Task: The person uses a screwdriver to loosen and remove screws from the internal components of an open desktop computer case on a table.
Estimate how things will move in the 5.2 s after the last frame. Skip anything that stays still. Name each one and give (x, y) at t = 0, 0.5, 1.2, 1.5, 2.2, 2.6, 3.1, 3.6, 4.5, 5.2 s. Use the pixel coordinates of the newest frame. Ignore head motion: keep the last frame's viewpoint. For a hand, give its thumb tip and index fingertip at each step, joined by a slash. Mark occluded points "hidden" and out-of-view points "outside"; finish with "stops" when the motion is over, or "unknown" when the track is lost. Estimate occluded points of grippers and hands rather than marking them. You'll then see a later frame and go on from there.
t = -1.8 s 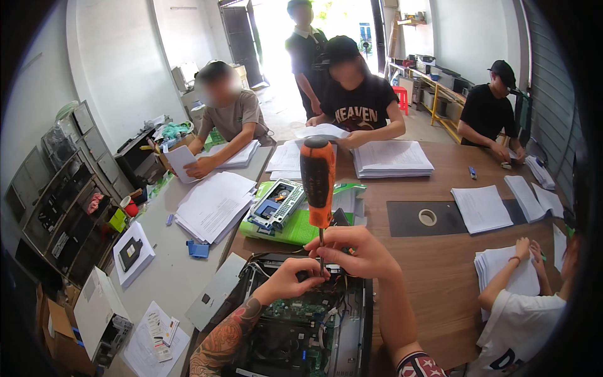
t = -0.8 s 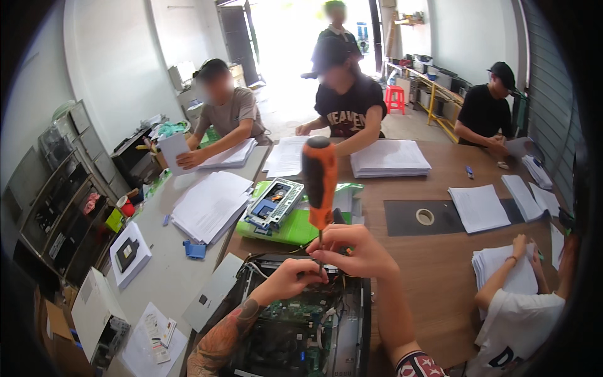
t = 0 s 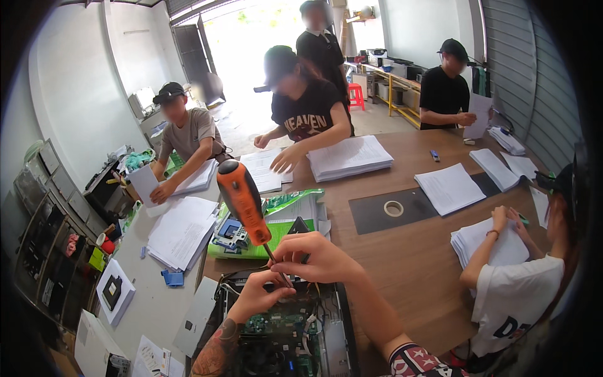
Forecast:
orange and black screwdriver: (252, 219) (255, 215) (259, 214) (257, 212) (265, 219) (256, 228) (260, 220) (255, 230) (260, 216) (262, 215)
left hand: (294, 291)/(287, 288) (293, 291)/(287, 292) (284, 290)/(286, 281) (284, 291)/(282, 286) (281, 287)/(284, 276) (280, 287)/(283, 276) (281, 294)/(283, 288) (282, 289)/(287, 283) (279, 276)/(289, 290) (289, 289)/(295, 287)

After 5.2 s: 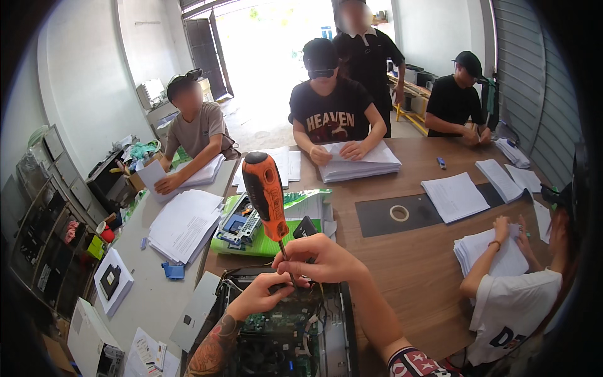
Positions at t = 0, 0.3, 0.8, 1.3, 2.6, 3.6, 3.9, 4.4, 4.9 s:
orange and black screwdriver: (270, 212) (272, 214) (264, 214) (292, 204) (263, 208) (280, 216) (275, 220) (258, 215) (257, 213)
left hand: (293, 288)/(299, 286) (292, 286)/(295, 286) (297, 291)/(291, 286) (283, 283)/(295, 262) (279, 270)/(288, 278) (295, 294)/(305, 288) (295, 291)/(296, 290) (292, 291)/(295, 292) (294, 290)/(294, 287)
right hand: (283, 268)/(278, 265) (282, 269)/(278, 265) (279, 264)/(279, 259) (288, 260)/(285, 255) (284, 263)/(277, 257) (287, 271)/(289, 261) (288, 271)/(287, 263) (284, 269)/(281, 262) (283, 269)/(277, 263)

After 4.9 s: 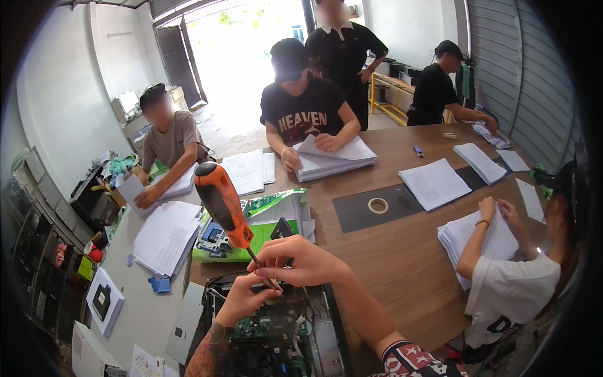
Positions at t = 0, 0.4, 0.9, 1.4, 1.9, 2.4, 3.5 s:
orange and black screwdriver: (232, 221) (234, 214) (236, 222) (238, 221) (238, 222) (246, 227) (261, 213)
left hand: (278, 294)/(278, 290) (274, 289)/(281, 284) (267, 281)/(263, 278) (269, 284)/(267, 264) (275, 296)/(276, 289) (280, 294)/(279, 290) (289, 293)/(283, 287)
right hand: (262, 274)/(255, 269) (263, 270)/(259, 265) (259, 274)/(265, 267) (263, 274)/(258, 270) (262, 275)/(258, 270) (251, 271)/(259, 236) (264, 269)/(267, 258)

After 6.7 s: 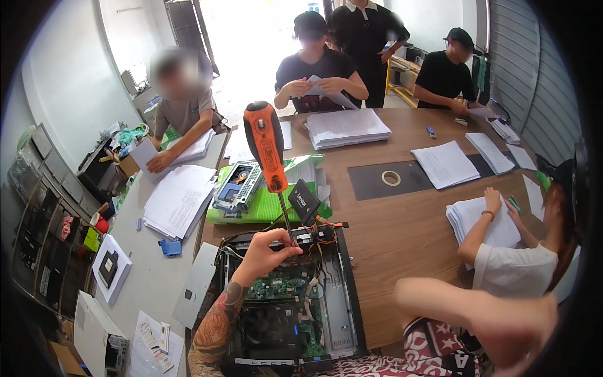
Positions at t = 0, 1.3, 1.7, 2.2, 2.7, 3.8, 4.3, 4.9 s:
orange and black screwdriver: (272, 166) (247, 177) (267, 168) (299, 135) (296, 149) (303, 146) (301, 150) (284, 158)
left hand: (299, 250)/(290, 247) (260, 206)/(262, 203) (275, 225)/(267, 228) (284, 246)/(292, 235) (293, 248)/(301, 244) (290, 243)/(303, 234) (298, 246)/(304, 241) (298, 247)/(292, 246)

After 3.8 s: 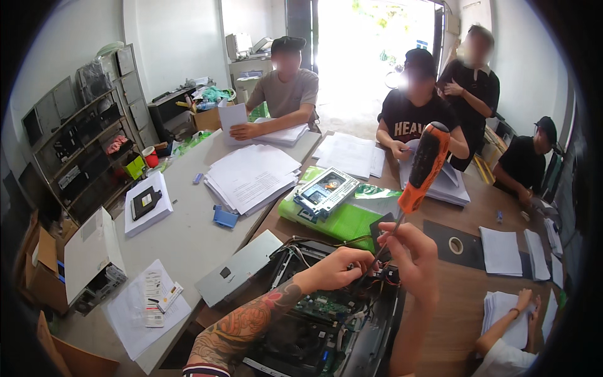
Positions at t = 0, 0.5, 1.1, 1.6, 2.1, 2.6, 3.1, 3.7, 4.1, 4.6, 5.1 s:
orange and black screwdriver: (417, 186) (412, 189) (395, 189) (393, 182) (395, 190) (404, 190) (393, 184) (376, 180) (400, 186) (404, 183) (407, 183)
left hand: (359, 270)/(373, 267) (364, 276)/(370, 274) (362, 277)/(357, 274) (363, 276)/(366, 275) (367, 281)/(364, 272) (354, 271)/(375, 238) (360, 250)/(366, 257) (350, 239)/(344, 262) (355, 242)/(344, 264) (361, 248)/(351, 265) (357, 252)/(349, 260)
right hand: (388, 239)/(383, 229) (383, 239)/(392, 238) (380, 247)/(377, 233) (382, 241)/(382, 225) (379, 246)/(379, 236) (387, 245)/(386, 233) (382, 243)/(382, 233) (372, 244)/(371, 235) (381, 242)/(380, 232) (381, 240)/(380, 230) (385, 239)/(380, 232)

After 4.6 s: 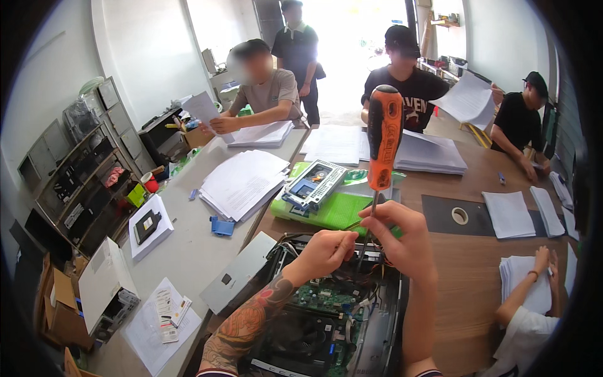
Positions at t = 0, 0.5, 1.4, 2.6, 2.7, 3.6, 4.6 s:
orange and black screwdriver: (382, 158) (384, 158) (374, 163) (347, 166) (357, 170) (389, 181) (359, 163)
left hand: (353, 234)/(348, 253) (351, 239)/(346, 248) (353, 246)/(356, 243) (356, 262)/(361, 259) (354, 261)/(362, 261) (370, 268)/(363, 258) (358, 261)/(369, 258)
right hand: (368, 221)/(366, 212) (372, 220)/(366, 214) (365, 225)/(365, 214) (361, 229)/(360, 217) (363, 228)/(363, 215) (367, 233)/(370, 229) (365, 232)/(364, 220)

